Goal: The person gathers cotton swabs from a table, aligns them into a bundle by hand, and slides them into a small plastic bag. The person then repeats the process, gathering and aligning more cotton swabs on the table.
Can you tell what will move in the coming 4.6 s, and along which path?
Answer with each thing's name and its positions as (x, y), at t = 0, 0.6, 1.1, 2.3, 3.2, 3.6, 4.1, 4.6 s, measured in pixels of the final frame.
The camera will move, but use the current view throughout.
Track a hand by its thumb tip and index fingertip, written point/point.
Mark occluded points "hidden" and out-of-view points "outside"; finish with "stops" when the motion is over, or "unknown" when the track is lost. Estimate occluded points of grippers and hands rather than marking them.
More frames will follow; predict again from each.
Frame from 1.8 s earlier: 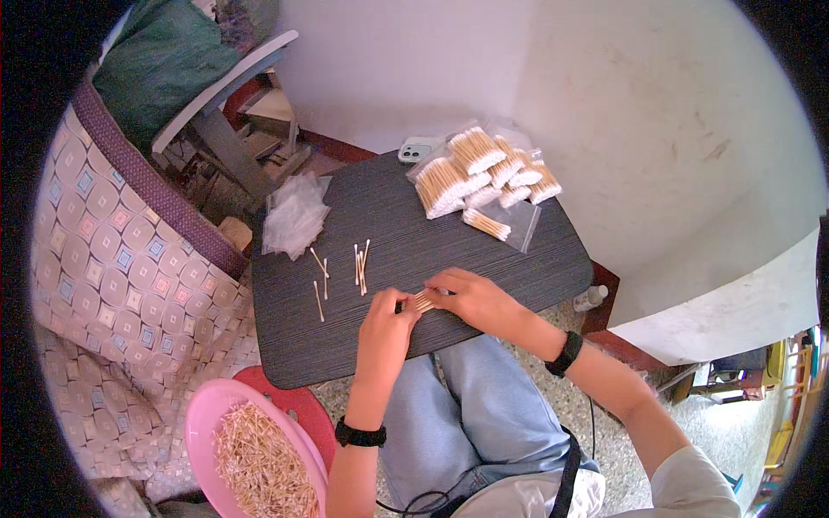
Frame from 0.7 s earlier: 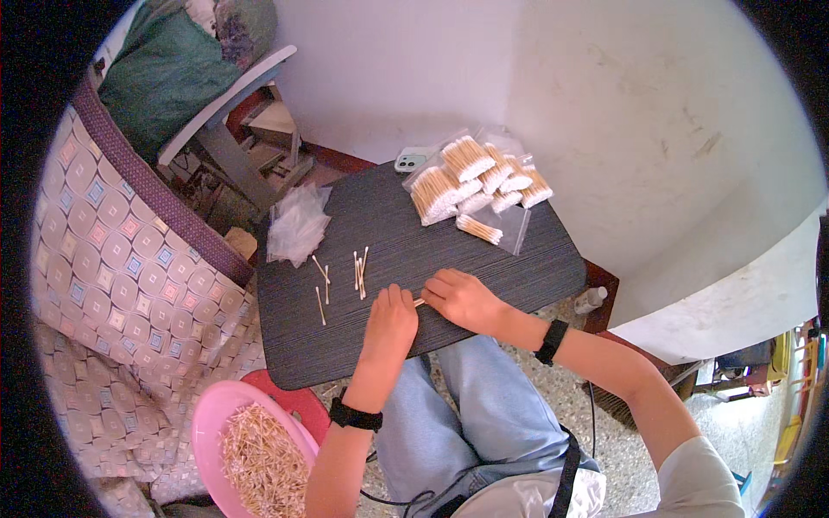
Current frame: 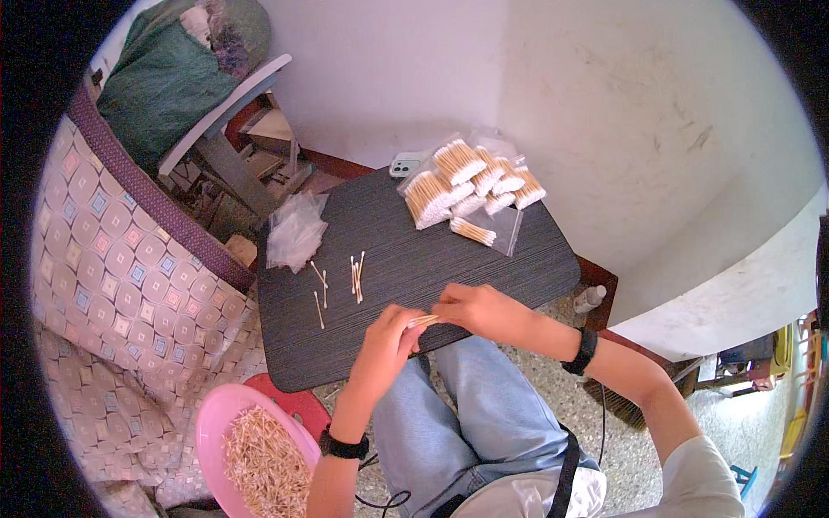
bundle of cotton swabs: (424, 320) (458, 329) (466, 334) (520, 249) (498, 250) (491, 248) hidden hidden
left hand: (419, 327)/(419, 316) (438, 329)/(442, 322) (454, 337)/(460, 326) (503, 249)/(496, 253) (498, 267)/(490, 262) stops
right hand: (450, 321)/(437, 310) (470, 334)/(457, 315) (488, 340)/(477, 325) (533, 253)/(533, 249) (509, 258)/(511, 250) (504, 254)/(506, 242) (508, 260)/(510, 253) (506, 251)/(508, 239)

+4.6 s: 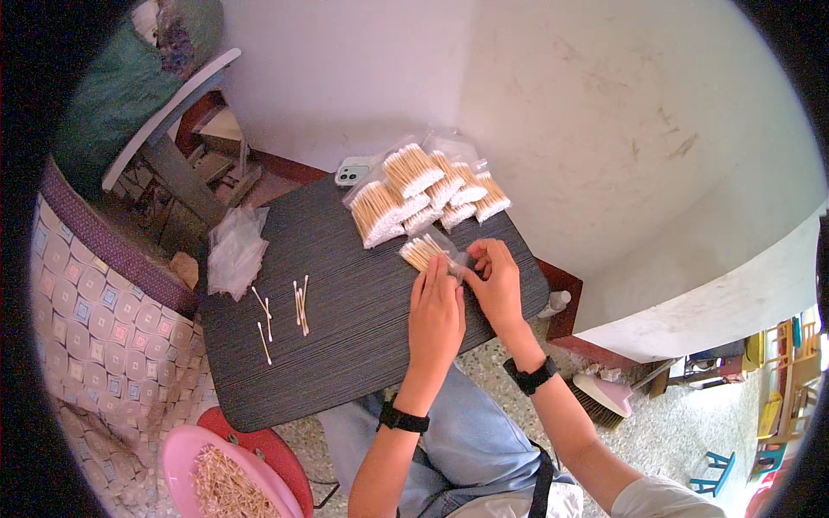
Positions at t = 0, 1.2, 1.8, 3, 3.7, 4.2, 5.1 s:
small clear zip bag of swabs: (433, 253) (435, 282) (433, 280) (431, 288) (418, 292) (425, 283) (433, 270)
left hand: (458, 287)/(451, 283) (411, 282)/(411, 276) (400, 281)/(406, 285) (398, 282)/(395, 272) (376, 280)/(382, 267) (377, 282)/(383, 268) (415, 292)/(404, 269)
right hand: (466, 267)/(468, 254) (467, 266)/(452, 255) (450, 273)/(446, 270) (446, 274)/(442, 272) (435, 287)/(434, 281) (445, 270)/(440, 272) (463, 255)/(456, 257)

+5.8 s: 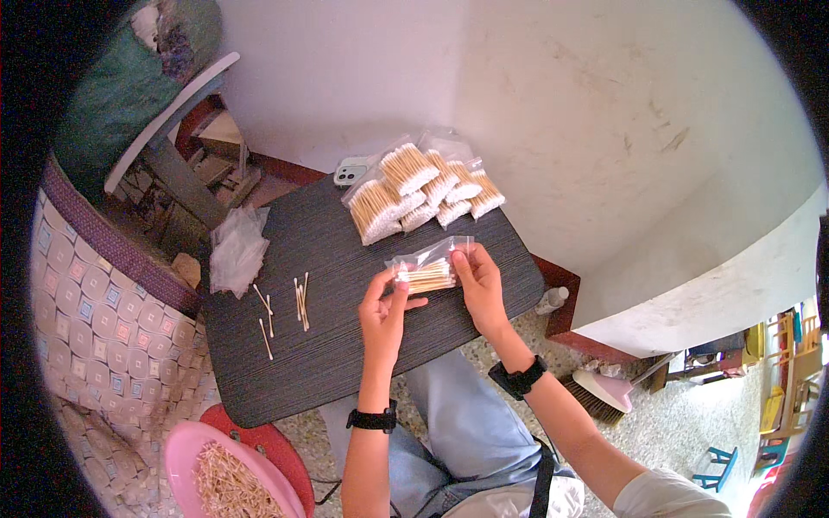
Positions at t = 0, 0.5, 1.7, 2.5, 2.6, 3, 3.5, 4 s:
small clear zip bag of swabs: (429, 265) (433, 269) (412, 283) (450, 240) (450, 241) (459, 246) stops
bundle of cotton swabs: (302, 302) (302, 302) (302, 302) (302, 302) (302, 302) (302, 302) (321, 305) (348, 325)
left hand: (405, 284)/(404, 268) (400, 281)/(405, 273) (370, 279)/(377, 269) (378, 281)/(368, 264) (378, 281)/(368, 265) (339, 305)/(315, 278) (345, 336)/(336, 308) (339, 335)/(333, 299)
right hand: (457, 252)/(450, 255) (452, 255)/(444, 257) (430, 278)/(427, 275) (455, 260)/(468, 243) (455, 260)/(470, 241) (485, 244)/(511, 228) (495, 245)/(507, 231) (372, 325)/(357, 301)

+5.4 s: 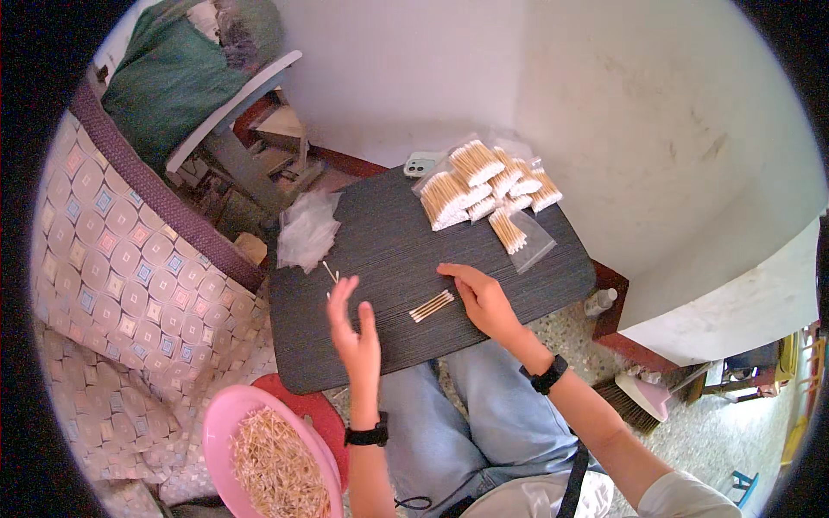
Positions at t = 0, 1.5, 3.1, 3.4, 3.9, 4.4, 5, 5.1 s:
left hand: (367, 302)/(344, 279) (401, 297)/(398, 292) (325, 502)/(304, 465) (319, 493)/(307, 473) (279, 480)/(274, 475) (248, 452)/(245, 455) (338, 284)/(329, 283) (337, 285)/(332, 282)

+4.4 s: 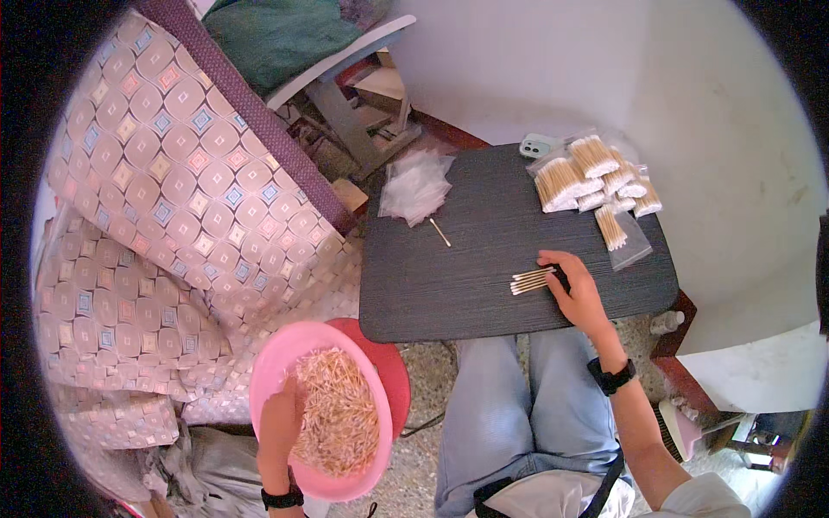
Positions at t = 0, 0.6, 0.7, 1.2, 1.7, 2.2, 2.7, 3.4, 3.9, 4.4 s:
left hand: (303, 389)/(298, 391) (439, 243)/(430, 240) (438, 244)/(432, 240) (455, 241)/(452, 237) (521, 263)/(520, 255) (516, 259)/(517, 250) (499, 264)/(496, 260) (461, 263)/(452, 252) (424, 272)/(416, 274) (510, 267)/(511, 258)

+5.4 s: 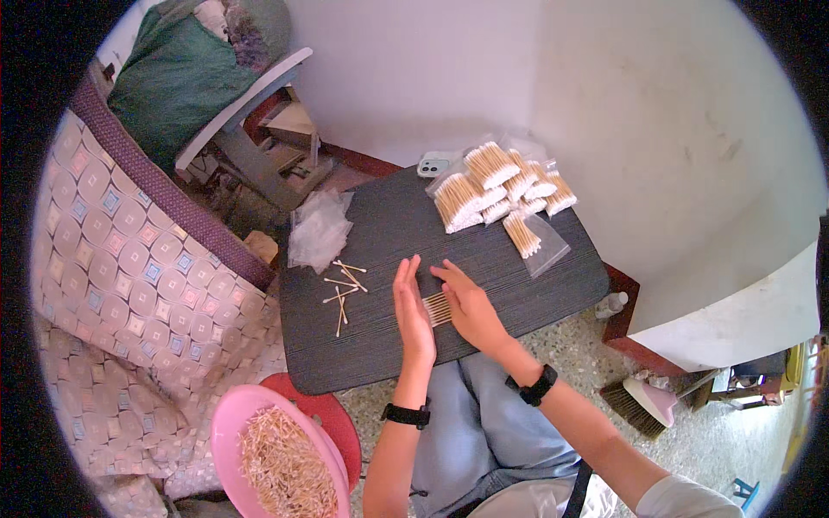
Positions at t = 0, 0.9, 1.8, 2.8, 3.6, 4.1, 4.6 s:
bundle of cotton swabs: (437, 308) (444, 307) (447, 310) (511, 333) (563, 280) (555, 292) (566, 296)
left hand: (398, 284)/(403, 258) (443, 312)/(439, 301) (437, 315)/(433, 313) (502, 333)/(508, 334) (540, 268)/(533, 263) (535, 286)/(533, 287) (539, 292)/(537, 294)
right hand: (449, 284)/(441, 268) (465, 311)/(448, 294) (462, 314)/(459, 305) (525, 345)/(516, 319) (571, 289)/(573, 283) (566, 300)/(565, 294) (574, 303)/(575, 301)

